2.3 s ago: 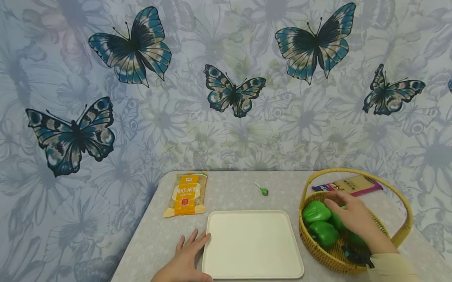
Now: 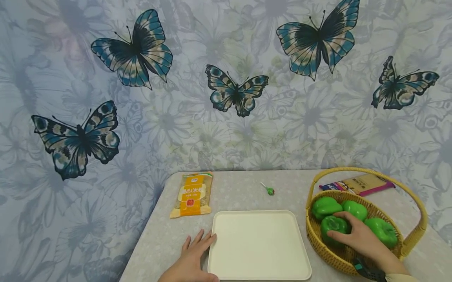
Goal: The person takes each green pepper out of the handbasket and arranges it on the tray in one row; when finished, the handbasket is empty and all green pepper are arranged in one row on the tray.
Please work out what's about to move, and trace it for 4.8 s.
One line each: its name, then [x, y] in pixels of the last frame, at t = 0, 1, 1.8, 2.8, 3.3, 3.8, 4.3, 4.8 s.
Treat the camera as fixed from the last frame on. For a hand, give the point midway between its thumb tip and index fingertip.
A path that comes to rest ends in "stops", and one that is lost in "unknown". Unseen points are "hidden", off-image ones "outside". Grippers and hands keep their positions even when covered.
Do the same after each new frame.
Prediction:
green bell pepper: [335, 230] [338, 218] [331, 215] [281, 216] [263, 215] [248, 215] [239, 215] [230, 216]
right hand: [325, 222] [329, 209] [323, 207] [273, 208] [255, 209] [240, 209] [230, 209] [222, 210]

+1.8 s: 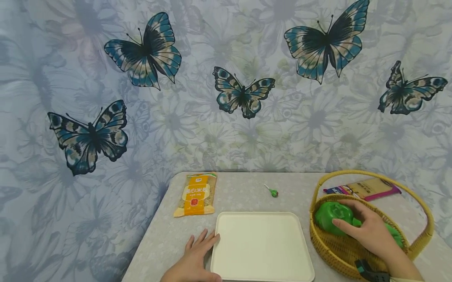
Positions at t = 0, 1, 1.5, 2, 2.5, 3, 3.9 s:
green bell pepper: [337, 218] [287, 217] [268, 216] [254, 216] [244, 216] [236, 216] [230, 214]
right hand: [329, 209] [278, 210] [259, 210] [244, 210] [235, 210] [227, 210] [222, 208]

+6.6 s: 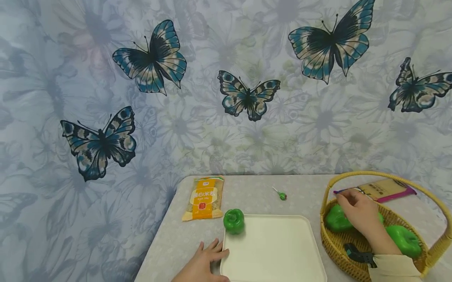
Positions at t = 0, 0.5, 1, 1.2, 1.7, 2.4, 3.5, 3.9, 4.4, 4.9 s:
right hand: [331, 196] [339, 203] [334, 209] [332, 209] [329, 211] [330, 208] [328, 211] [328, 211] [329, 207] [329, 204]

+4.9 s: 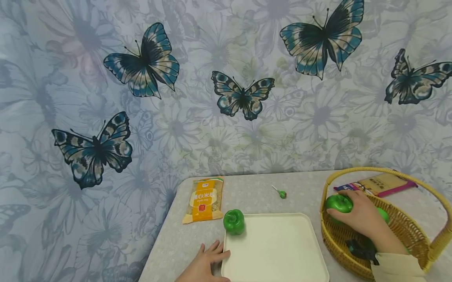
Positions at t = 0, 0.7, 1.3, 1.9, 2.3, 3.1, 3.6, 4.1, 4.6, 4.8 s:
green bell pepper: [339, 208] [340, 217] [299, 214] [262, 217] [256, 219] stops
right hand: [327, 201] [327, 211] [285, 208] [251, 215] [245, 217] [244, 218] [243, 217] [244, 217] [244, 216] [256, 206]

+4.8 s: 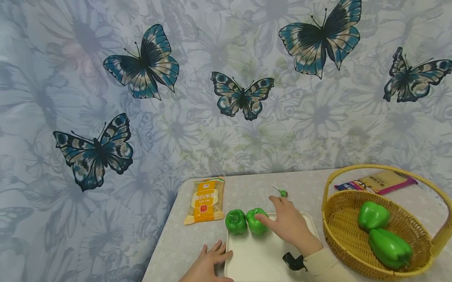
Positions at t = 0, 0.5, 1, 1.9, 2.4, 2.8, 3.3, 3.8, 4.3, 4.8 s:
green bell pepper: [374, 216] [374, 216] [366, 215] [355, 214] [349, 211] [347, 212] [344, 210] stops
right hand: [258, 206] [320, 189] unknown

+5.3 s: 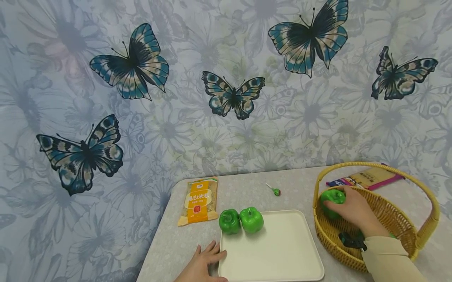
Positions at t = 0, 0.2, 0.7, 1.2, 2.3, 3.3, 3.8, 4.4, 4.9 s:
green bell pepper: [333, 204] [333, 202] [339, 199] [341, 197] [330, 202] [297, 207] [282, 213] [275, 216] [276, 217]
right hand: [325, 196] [326, 195] [333, 191] [334, 189] [322, 194] [287, 201] [273, 208] [266, 211] [268, 214]

